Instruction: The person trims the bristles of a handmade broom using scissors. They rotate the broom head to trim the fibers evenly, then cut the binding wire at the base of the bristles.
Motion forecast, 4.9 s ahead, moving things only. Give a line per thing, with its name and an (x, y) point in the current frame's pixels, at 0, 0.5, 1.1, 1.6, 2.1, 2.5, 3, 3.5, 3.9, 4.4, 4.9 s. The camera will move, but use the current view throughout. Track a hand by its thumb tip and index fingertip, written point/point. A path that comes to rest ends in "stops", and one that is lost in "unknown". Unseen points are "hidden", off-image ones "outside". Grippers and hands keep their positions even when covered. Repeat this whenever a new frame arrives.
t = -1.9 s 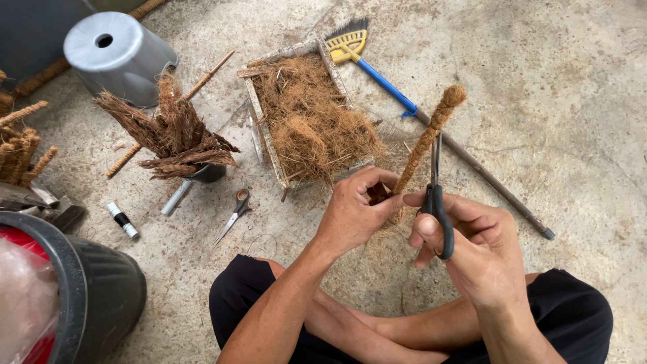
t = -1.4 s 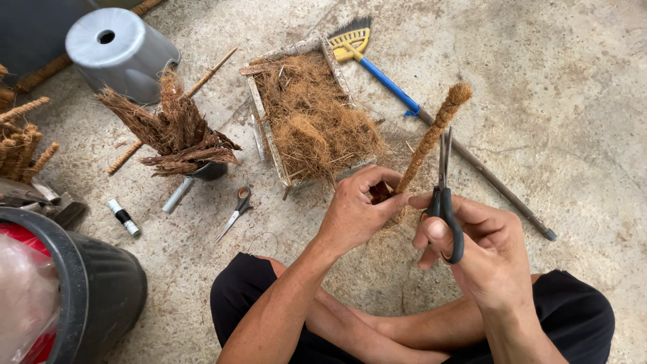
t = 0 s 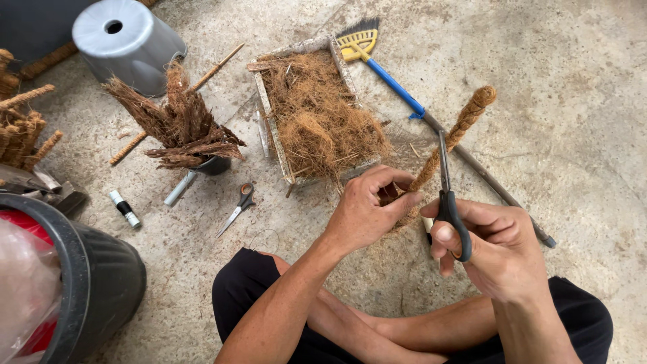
coir-wrapped stick with fiber bulb: (417, 185) (414, 183) (414, 185) (415, 185) (415, 185) (415, 185) (415, 186) (415, 184) (393, 172) (338, 164) (335, 168)
black-handled scissors: (448, 201) (452, 209) (462, 184) (462, 184) (458, 183) (471, 181) (466, 185) (467, 180) (474, 199) (387, 266) (375, 264)
left hand: (420, 198)/(411, 183) (421, 198)/(411, 181) (421, 199)/(411, 185) (422, 199)/(412, 186) (422, 200)/(413, 186) (423, 199)/(413, 185) (423, 200)/(413, 184) (421, 198)/(411, 184) (398, 183)/(396, 174) (333, 153)/(339, 141) (331, 160)/(336, 144)
right hand: (443, 227)/(430, 211) (451, 245)/(430, 219) (452, 214)/(445, 194) (456, 213)/(444, 193) (451, 213)/(442, 194) (463, 210)/(448, 188) (455, 220)/(443, 192) (457, 212)/(445, 192) (472, 232)/(447, 207) (393, 281)/(396, 266) (381, 279)/(382, 273)

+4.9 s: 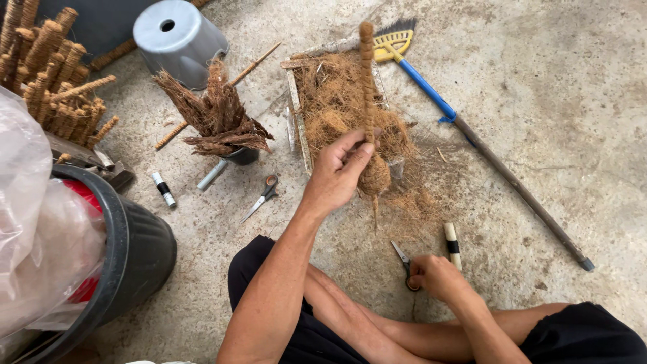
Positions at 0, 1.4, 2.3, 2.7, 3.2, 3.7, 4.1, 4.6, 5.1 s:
coir-wrapped stick with fiber bulb: (372, 162) (390, 156) (383, 145) (408, 170) (420, 179) (420, 180) (416, 180) (415, 181) (411, 185)
black-handled scissors: (406, 264) (401, 262) (396, 262) (463, 201) (456, 188) (447, 187) (445, 191) stops
left hand: (369, 153)/(376, 138) (397, 187)/(381, 146) (383, 167)/(375, 138) (406, 190)/(402, 156) (424, 202)/(418, 171) (424, 199)/(417, 170) (422, 199)/(415, 171) (422, 201)/(413, 171) (423, 208)/(409, 172)
right hand: (411, 280)/(413, 274) (403, 287)/(417, 276) (401, 276)/(403, 259) (450, 222)/(451, 198) (460, 217)/(464, 178) (455, 212)/(453, 175) stops

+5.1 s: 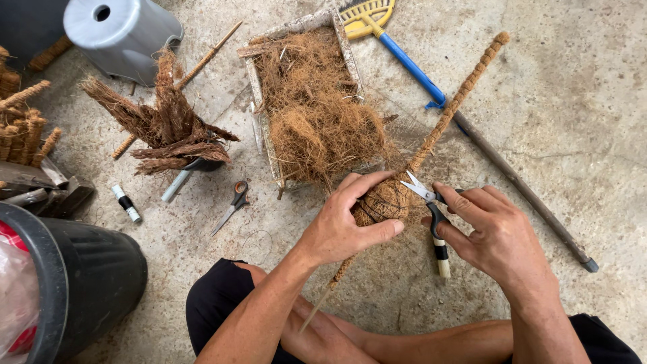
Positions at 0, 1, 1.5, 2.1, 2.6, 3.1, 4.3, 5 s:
coir-wrapped stick with fiber bulb: (389, 198) (390, 199) (392, 195) (391, 188) (390, 189) (390, 187) (384, 185) (384, 183)
black-handled scissors: (432, 200) (442, 191) (444, 190) (436, 208) (423, 214) (425, 210) (422, 210) (417, 207)
left hand: (401, 231)/(388, 178) (401, 228)/(392, 178) (402, 226)/(392, 177) (385, 206)/(386, 175) (385, 206)/(383, 174) (385, 204)/(383, 173) (369, 188)/(372, 171) (365, 185)/(373, 170)
right hand: (441, 227)/(439, 186) (447, 214)/(446, 181) (447, 214)/(448, 182) (436, 236)/(436, 194) (433, 242)/(427, 201) (432, 237)/(428, 197) (429, 228)/(425, 196) (420, 234)/(422, 193)

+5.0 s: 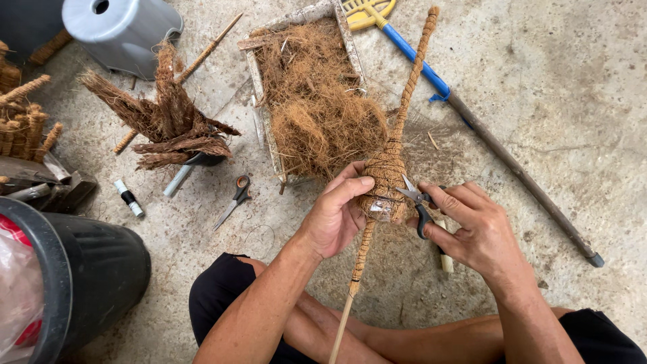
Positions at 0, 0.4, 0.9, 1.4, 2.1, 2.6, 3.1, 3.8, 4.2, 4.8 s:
left hand: (367, 179)/(374, 164) (371, 185)/(377, 166) (378, 186)/(379, 160) (384, 192)/(377, 156) (377, 193)/(378, 155) (376, 191)/(376, 153) (360, 176)/(370, 149) (366, 183)/(373, 149) (389, 201)/(380, 157) (393, 203)/(376, 155)
right hand: (423, 228)/(424, 186) (424, 230)/(424, 188) (429, 220)/(428, 185) (431, 221)/(429, 184) (432, 217)/(429, 184) (428, 212)/(434, 182) (418, 233)/(417, 194) (425, 224)/(422, 193) (426, 221)/(434, 182) (433, 214)/(434, 181)

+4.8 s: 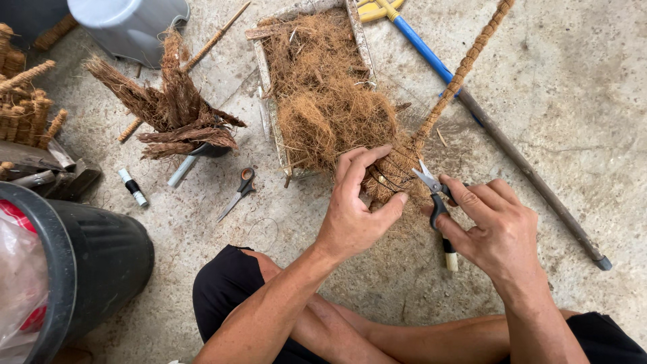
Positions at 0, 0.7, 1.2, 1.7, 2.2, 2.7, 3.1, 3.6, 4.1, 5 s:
coir-wrapped stick with fiber bulb: (395, 168) (399, 168) (400, 169) (406, 168) (412, 168) (414, 169) (415, 170) (412, 178) stops
black-handled scissors: (436, 189) (434, 189) (436, 186) (442, 186) (447, 192) (451, 193) (453, 190) (483, 167) (481, 164) (474, 166)
left hand: (402, 200)/(387, 151) (403, 201)/(387, 155) (405, 204)/(388, 156) (405, 206)/(402, 163) (401, 195)/(413, 173) (403, 196)/(415, 176) (402, 203)/(409, 172) (411, 212)/(394, 166) stops
right hand: (442, 212)/(444, 179) (442, 210)/(441, 180) (441, 212)/(448, 178) (448, 212)/(452, 181) (456, 225)/(460, 187) (462, 225)/(468, 190) (459, 220)/(470, 188) (472, 192)/(496, 158) (474, 182)/(490, 159) (467, 188)/(483, 158)

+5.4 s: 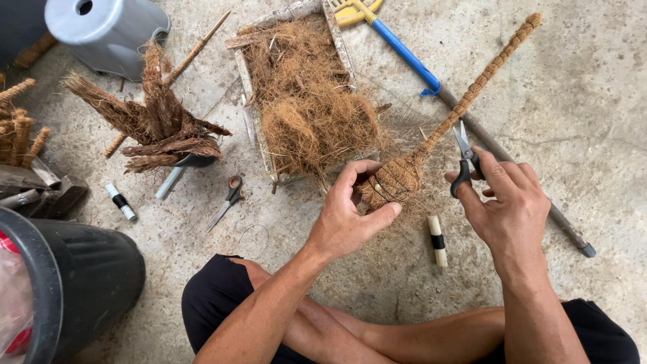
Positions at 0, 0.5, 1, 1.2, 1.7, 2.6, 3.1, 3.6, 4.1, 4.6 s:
black-handled scissors: (467, 158) (475, 156) (483, 152) (479, 153) (486, 152) (457, 166) (464, 162) (458, 163) (444, 172) (448, 170)
left hand: (396, 207)/(382, 169) (398, 211)/(382, 169) (396, 211)/(391, 177) (394, 210)/(389, 178) (391, 208)/(390, 176) (378, 190)/(398, 180) (375, 192)/(401, 183) (377, 192)/(401, 181) (383, 197)/(381, 171) (389, 200)/(387, 170)
right hand: (453, 177)/(473, 150) (465, 172)/(484, 147) (466, 171)/(493, 143) (466, 172)/(490, 147) (468, 170)/(490, 145) (443, 186)/(464, 150) (451, 180)/(469, 154) (447, 180)/(464, 154) (443, 195)/(457, 162) (443, 188)/(457, 161)

